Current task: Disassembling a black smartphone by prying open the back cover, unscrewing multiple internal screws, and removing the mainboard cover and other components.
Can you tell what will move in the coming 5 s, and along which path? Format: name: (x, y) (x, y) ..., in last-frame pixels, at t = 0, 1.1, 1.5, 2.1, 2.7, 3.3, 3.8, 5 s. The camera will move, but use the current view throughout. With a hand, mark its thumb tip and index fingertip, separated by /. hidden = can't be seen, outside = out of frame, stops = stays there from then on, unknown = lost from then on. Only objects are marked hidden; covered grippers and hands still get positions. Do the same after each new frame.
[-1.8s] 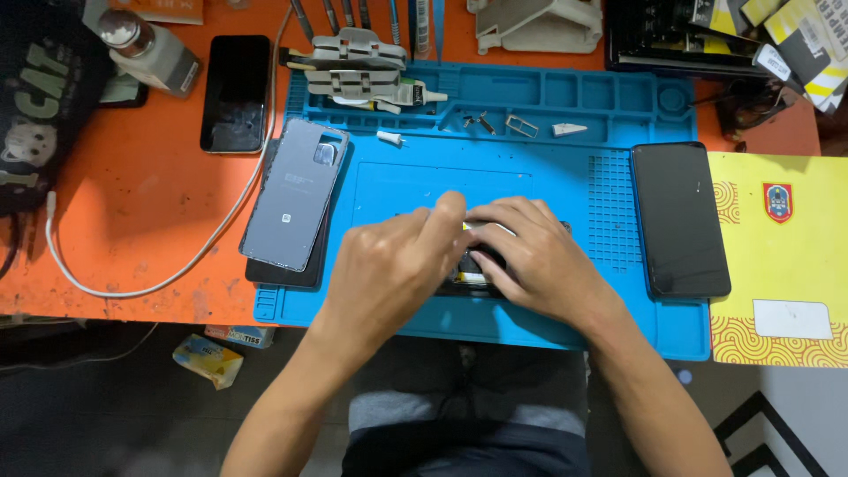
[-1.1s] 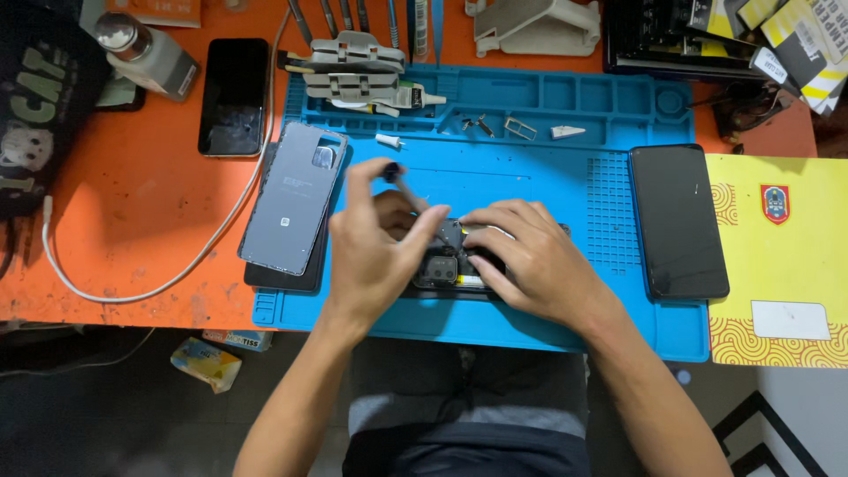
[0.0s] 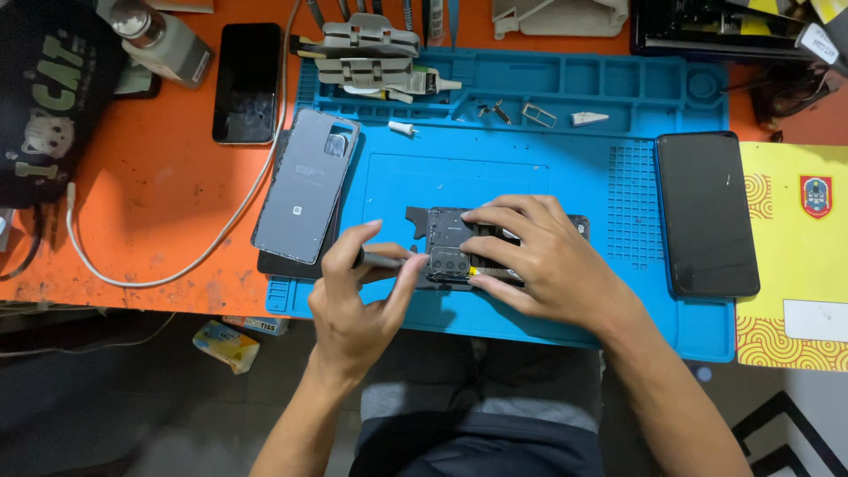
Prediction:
gray precision screwdriver: (388, 262) (404, 272) hidden hidden (449, 259) (442, 261) (430, 263) (356, 244)
left hand: (421, 256)/(377, 219) (430, 262)/(402, 231) (449, 289)/(457, 248) (467, 281)/(450, 246) (452, 283)/(452, 226) (446, 283)/(448, 232) (438, 281)/(447, 231) (371, 237)/(317, 198)

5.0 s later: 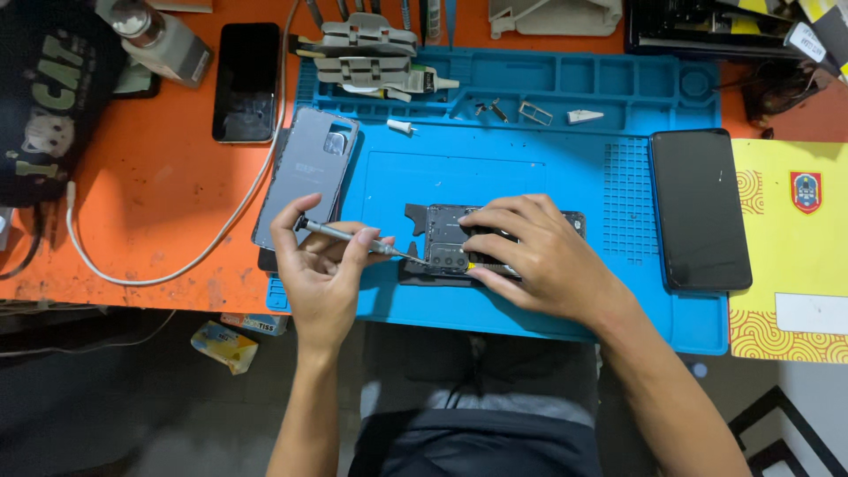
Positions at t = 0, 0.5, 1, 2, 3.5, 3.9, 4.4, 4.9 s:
gray precision screwdriver: (355, 240) (347, 242) (327, 227) (354, 214) (535, 194) hidden hidden hidden
opened black smartphone with exposed battery: (502, 244) (502, 243) (503, 245) (504, 244) (483, 245) stops
left hand: (370, 233)/(316, 195) (356, 230)/(304, 186) (337, 222)/(276, 169) (364, 222)/(312, 151) (539, 201)/(551, 143) (527, 223)/(618, 171) (558, 202)/(584, 157) (571, 195)/(579, 166)
right hand: (470, 270)/(466, 250) (473, 267)/(466, 247) (491, 262)/(478, 226) (545, 288)/(560, 209) (536, 292)/(551, 224) stops

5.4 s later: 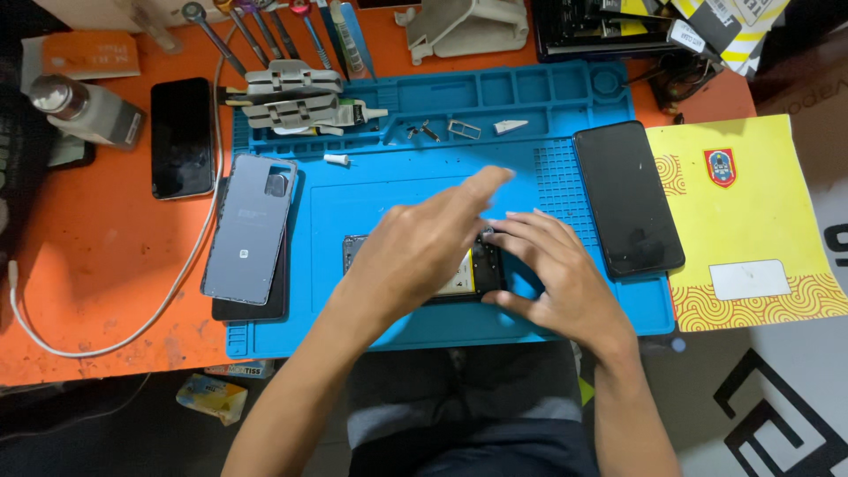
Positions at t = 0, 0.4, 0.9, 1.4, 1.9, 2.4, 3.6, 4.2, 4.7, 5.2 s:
left hand: (479, 223)/(503, 178) (465, 191)/(437, 149) (446, 193)/(414, 148) (436, 193)/(409, 148) (453, 204)/(434, 151) (464, 214)/(472, 159) (493, 211)/(485, 200) (478, 260)/(524, 190) (512, 205)/(491, 196) (494, 219)/(507, 190)
right hand: (483, 302)/(489, 236) (482, 295)/(486, 229) (495, 263)/(490, 227) (493, 267)/(490, 227) (478, 290)/(486, 225) stops

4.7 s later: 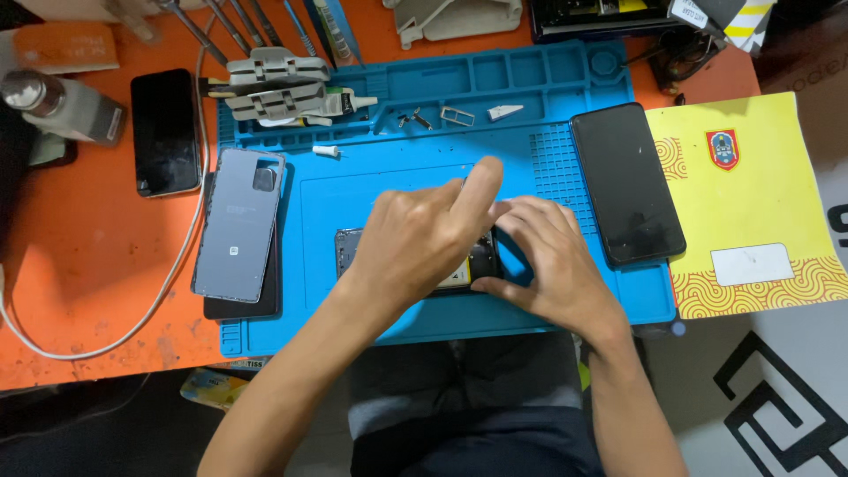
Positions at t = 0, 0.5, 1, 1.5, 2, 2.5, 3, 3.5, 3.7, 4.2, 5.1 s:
left hand: (504, 196)/(482, 188) (486, 211)/(498, 181) (465, 241)/(514, 183) (468, 189)/(458, 143) (446, 172)/(410, 131) (429, 181)/(406, 134) (466, 208)/(452, 151) (496, 266)/(512, 201) (507, 202)/(482, 202) (487, 244)/(504, 214) (464, 186)/(418, 146)
right hand: (471, 286)/(488, 228) (473, 288)/(486, 214) (473, 288)/(487, 214) (488, 256)/(486, 218) (490, 246)/(483, 225) (484, 267)/(485, 215) (474, 281)/(478, 221) (471, 286)/(495, 221) (472, 285)/(488, 219) (473, 286)/(489, 230) (485, 258)/(482, 222)

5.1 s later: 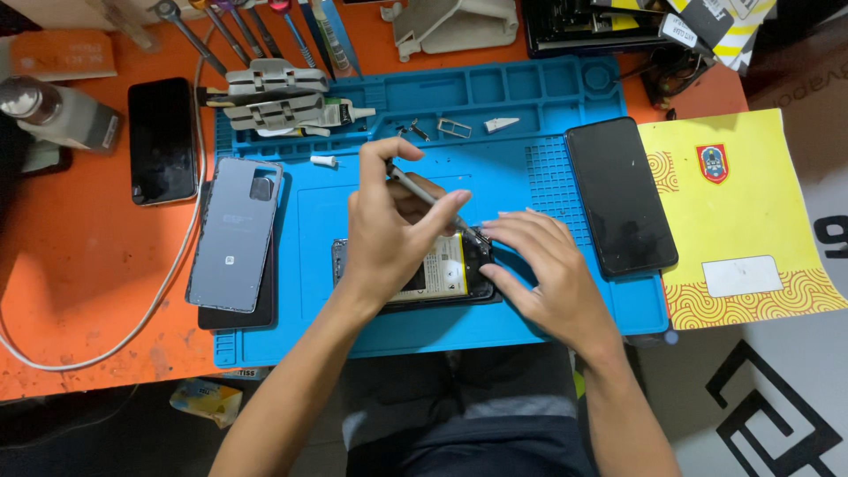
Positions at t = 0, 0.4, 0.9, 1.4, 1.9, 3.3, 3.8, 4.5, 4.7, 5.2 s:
left hand: (462, 196)/(417, 157) (462, 201)/(419, 158) (473, 216)/(434, 162) (464, 218)/(438, 173) (486, 249)/(525, 224) (490, 274)/(515, 227) (485, 222)/(482, 187) (458, 200)/(426, 166) (442, 194)/(411, 162) (444, 199)/(416, 163)
right hand: (482, 267)/(479, 231) (495, 255)/(493, 256) (504, 246)/(496, 242) (474, 290)/(481, 225) (476, 294)/(492, 245) (468, 300)/(493, 233) (473, 287)/(485, 221) (497, 254)/(493, 254) (501, 249)/(497, 255) (488, 247)/(492, 254)

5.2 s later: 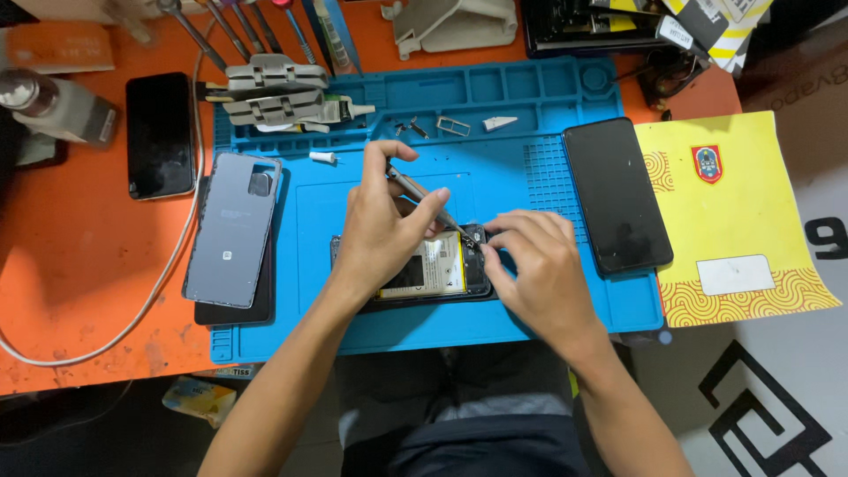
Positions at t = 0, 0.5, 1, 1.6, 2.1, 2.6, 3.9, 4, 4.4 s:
gray precision screwdriver: (431, 205) (431, 205) (431, 205) (437, 206) (444, 205) (437, 225) hidden hidden hidden
left hand: (443, 195)/(415, 159) (445, 196)/(417, 158) (444, 198)/(419, 159) (443, 197)/(417, 157) (456, 208)/(433, 164) (448, 222)/(426, 173) (472, 284)/(510, 265) (493, 247)/(491, 238) (498, 266)/(518, 238)
right hand: (485, 244)/(490, 251) (483, 249)/(485, 253) (519, 230)/(510, 235) (516, 232)/(534, 227) (495, 239)/(521, 232) (489, 276)/(488, 231) (475, 294)/(478, 220) (474, 297)/(475, 244) (476, 300)/(487, 251)

